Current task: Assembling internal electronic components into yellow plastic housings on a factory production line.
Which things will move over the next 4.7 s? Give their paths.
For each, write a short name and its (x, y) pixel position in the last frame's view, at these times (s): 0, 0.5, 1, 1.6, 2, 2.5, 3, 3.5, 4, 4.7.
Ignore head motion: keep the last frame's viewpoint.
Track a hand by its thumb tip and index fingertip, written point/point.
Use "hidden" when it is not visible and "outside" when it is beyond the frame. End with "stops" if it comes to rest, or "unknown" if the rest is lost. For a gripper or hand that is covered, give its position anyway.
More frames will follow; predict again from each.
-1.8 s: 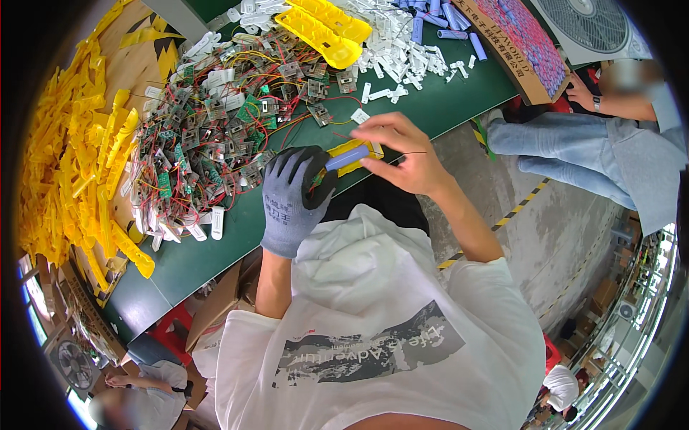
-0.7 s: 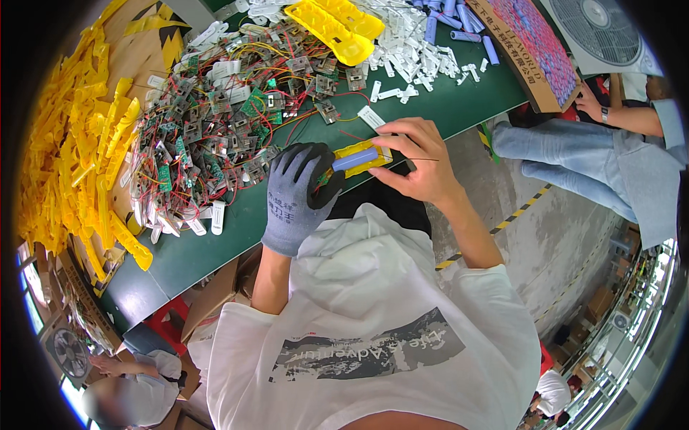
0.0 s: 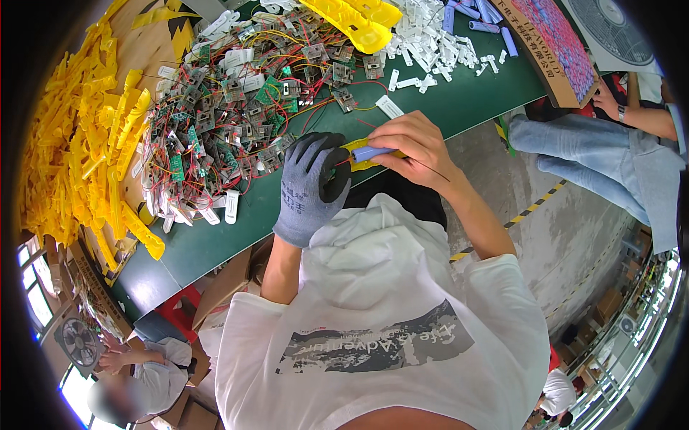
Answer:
yellow plastic housing with circuit board: (364, 155) (347, 161) (319, 158) (321, 155) (329, 156) (333, 158) (335, 157) (340, 162) (343, 160) (344, 156)
blue cylindrical battery: (371, 153) (362, 155) (336, 181) (324, 180) hidden hidden hidden hidden hidden hidden
small white plastic switch cover: hidden hidden hidden hidden hidden hidden (343, 98) (361, 146) (360, 161) (363, 142)
left hand: (343, 172)/(344, 152) (338, 182)/(323, 153) (349, 193)/(272, 159) (328, 178)/(306, 126) (333, 161)/(319, 127) (333, 149)/(331, 131) (336, 143)/(331, 127) (342, 152)/(338, 131) (343, 149)/(339, 129) (348, 149)/(341, 130)
right hand: (375, 159)/(376, 145) (374, 165)/(366, 147) (352, 207)/(356, 182) (429, 58)/(433, 49) outside outside (359, 106)/(345, 92) (361, 146)/(357, 136) (368, 164)/(366, 155) (360, 158)/(361, 126)

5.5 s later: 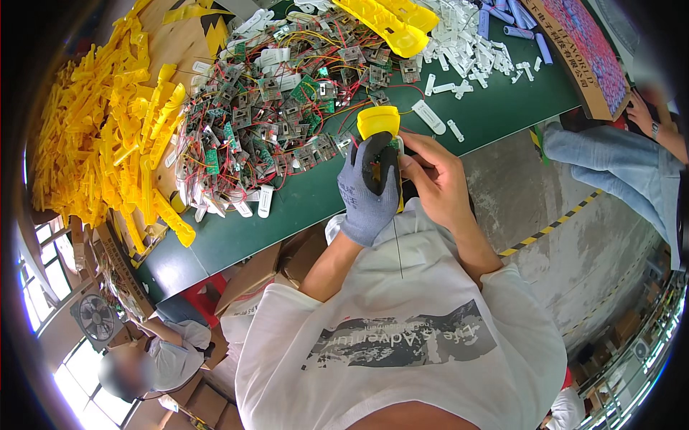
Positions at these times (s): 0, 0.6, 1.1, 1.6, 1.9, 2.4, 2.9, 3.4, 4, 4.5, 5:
yellow plastic housing with circuit board: (384, 154) (373, 149) outside outside outside outside stops
yellow plastic housing shell: hidden hidden hidden hidden hidden hidden hidden (104, 132) (281, 227) (369, 271) (319, 156)
green circuit board with wires: hidden hidden hidden hidden hidden hidden hidden hidden hidden (334, 36) outside
left hand: (392, 159)/(386, 135) (380, 159)/(378, 136) outside outside outside (329, 105)/(342, 88) (177, 92)/(165, 81) (95, 134)/(92, 128) (223, 212)/(244, 178) (389, 302)/(392, 263) (324, 167)/(328, 117)
right hand: (403, 160)/(399, 131) (399, 157)/(391, 132) (355, 170)/(359, 167) (350, 160)/(339, 145) (360, 166)/(356, 157) (360, 166)/(369, 168) (355, 164)/(364, 165) (398, 96)/(392, 108) (359, 78)/(366, 57) (339, 50)/(338, 26) outside

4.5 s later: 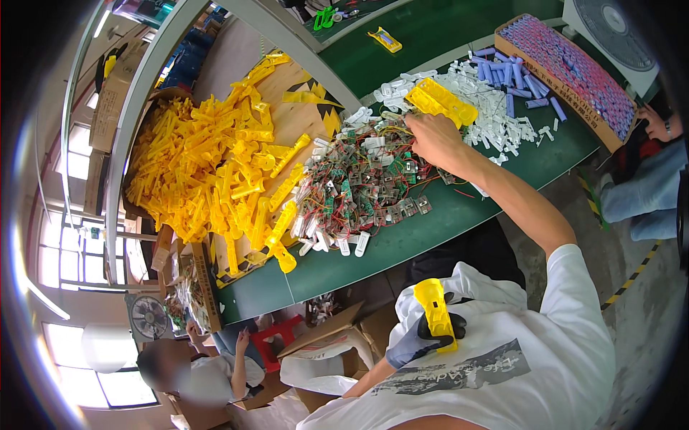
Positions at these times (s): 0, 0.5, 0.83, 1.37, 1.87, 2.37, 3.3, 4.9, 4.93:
yellow plastic housing shell: (436, 314) (404, 211) (421, 224) (438, 188) (447, 193) (455, 181) (433, 188) (411, 201) (407, 199)
green circuit board with wires: (413, 131) (402, 78) (454, 67) (505, 98) (510, 71) (506, 199) (482, 231) (470, 228) (469, 228)
left hand: (450, 341)/(456, 310) (408, 216)/(411, 184) (428, 230)/(437, 204) (441, 193)/(451, 164) (455, 196)/(462, 175) (455, 186)/(464, 173) (443, 197)/(439, 175) (432, 205)/(424, 193) (428, 203)/(420, 192)
right hand: (417, 141)/(415, 124) (401, 78)/(390, 75) (450, 69)/(434, 65) (496, 85)/(484, 77) (517, 59)/(509, 45) (515, 208)/(510, 199) (459, 193)/(459, 188) (462, 221)/(462, 188) (464, 221)/(465, 189)

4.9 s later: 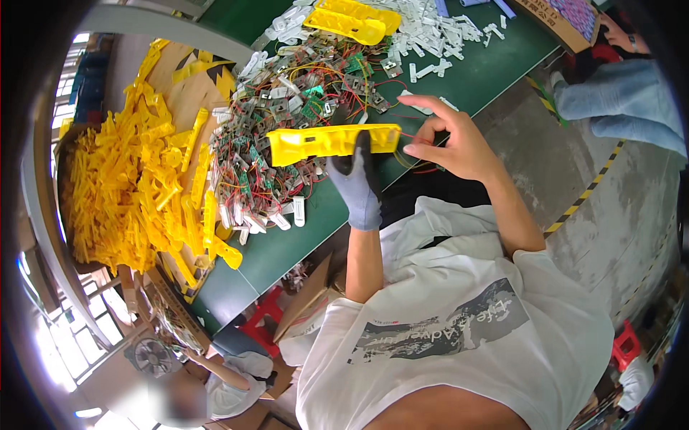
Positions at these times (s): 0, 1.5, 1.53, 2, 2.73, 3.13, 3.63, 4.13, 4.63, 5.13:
yellow plastic housing shell: (334, 143) (305, 150) (303, 150) (283, 152) (343, 147) (359, 138) (369, 140) stops
green circuit board with wires: (420, 159) (393, 123) (396, 122) (384, 106) (353, 128) (359, 120) (356, 127) (359, 136) (364, 150) (372, 161)
left hand: (361, 140)/(348, 130) (323, 155)/(303, 142) (321, 156)/(298, 141) (311, 160)/(280, 142) (357, 163)/(321, 131) (346, 154)/(341, 130) (342, 142)/(346, 130) (339, 152)/(336, 135) (363, 163)/(341, 136) (354, 177)/(350, 156)
right hand: (412, 153)/(403, 113) (394, 125)/(407, 112) (397, 127)/(408, 114) (391, 109)/(399, 101) (361, 133)/(364, 130) (368, 128)/(374, 120) (364, 135)/(373, 125) (372, 139)/(376, 130) (377, 150)/(379, 141) (381, 160)/(389, 162)

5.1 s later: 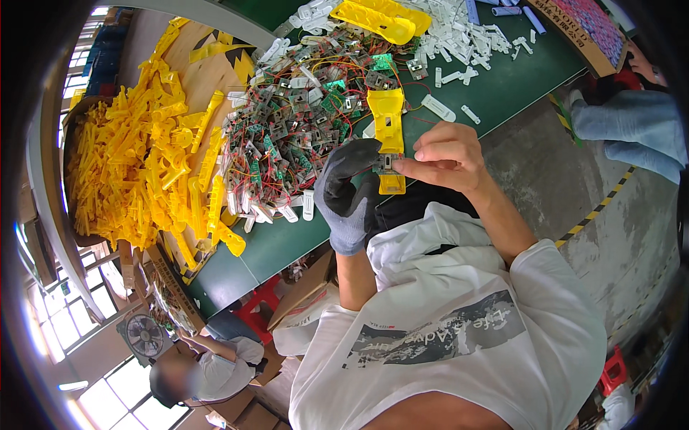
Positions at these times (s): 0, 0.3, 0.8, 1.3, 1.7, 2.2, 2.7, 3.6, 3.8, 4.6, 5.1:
yellow plastic housing shell: (389, 141) (389, 141) (391, 141) (392, 138) (392, 141) (393, 139) (393, 140) (394, 138) (395, 138) (407, 138) (397, 138)
green circuit board with wires: (390, 162) (392, 164) (391, 169) (396, 181) (398, 181) (395, 181) (399, 182) (398, 186) (400, 186) (398, 117) (396, 119)
left hand: (369, 177)/(368, 155) (378, 176)/(373, 157) (385, 177)/(383, 161) (392, 182)/(390, 166) (392, 179)/(391, 162) (393, 178)/(385, 161) (395, 180)/(396, 164) (396, 179)/(395, 165) (394, 179)/(393, 163) (394, 176)/(355, 137) (404, 155)/(383, 143)
right hand: (398, 163)/(407, 166) (399, 166)/(409, 166) (401, 175)/(413, 168) (404, 183)/(414, 177) (406, 182)/(415, 170) (408, 179)/(409, 174) (410, 181)/(416, 173) (415, 179)/(408, 181) (417, 175)/(408, 179) (403, 119)/(408, 114) (398, 124)/(405, 119)

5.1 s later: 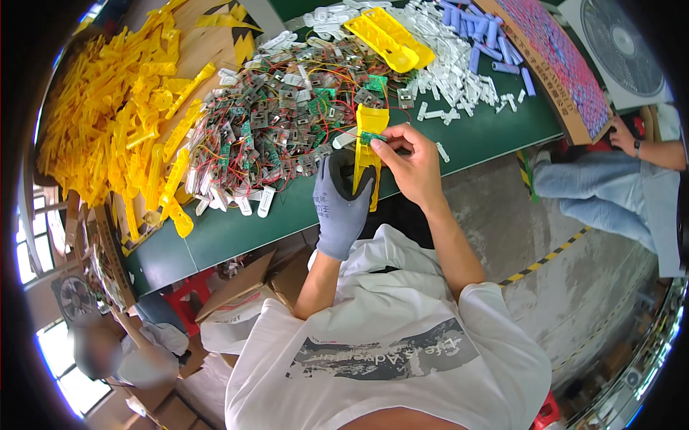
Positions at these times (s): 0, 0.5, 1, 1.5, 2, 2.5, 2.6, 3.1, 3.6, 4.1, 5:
yellow plastic housing shell: (368, 157) (365, 168) (369, 170) (371, 175) (367, 177) (367, 178) (362, 181) (363, 178) (370, 179) (375, 183) (376, 180)
green circuit board with wires: (372, 139) (370, 145) (375, 148) (376, 155) (368, 156) (366, 161) (361, 163) (358, 159) (365, 162) (370, 164) (380, 161)
left hand: (370, 174)/(354, 159) (353, 163)/(357, 141) (356, 167)/(365, 147) (362, 164)/(368, 152) (357, 164)/(359, 165) (356, 171)/(357, 156) (350, 172)/(340, 151) (363, 164)/(357, 145) (372, 159)/(371, 151) (374, 162)/(377, 155) (372, 157)/(376, 149)
right hand: (374, 144)/(380, 141) (376, 149)/(379, 145) (379, 152)/(382, 144) (379, 156)/(383, 149) (382, 155)/(388, 159) (378, 159)/(388, 166) (378, 161)/(388, 169) (460, 98)/(464, 92) (453, 58)/(463, 54) (385, 3)/outside (392, 170)/(397, 169)

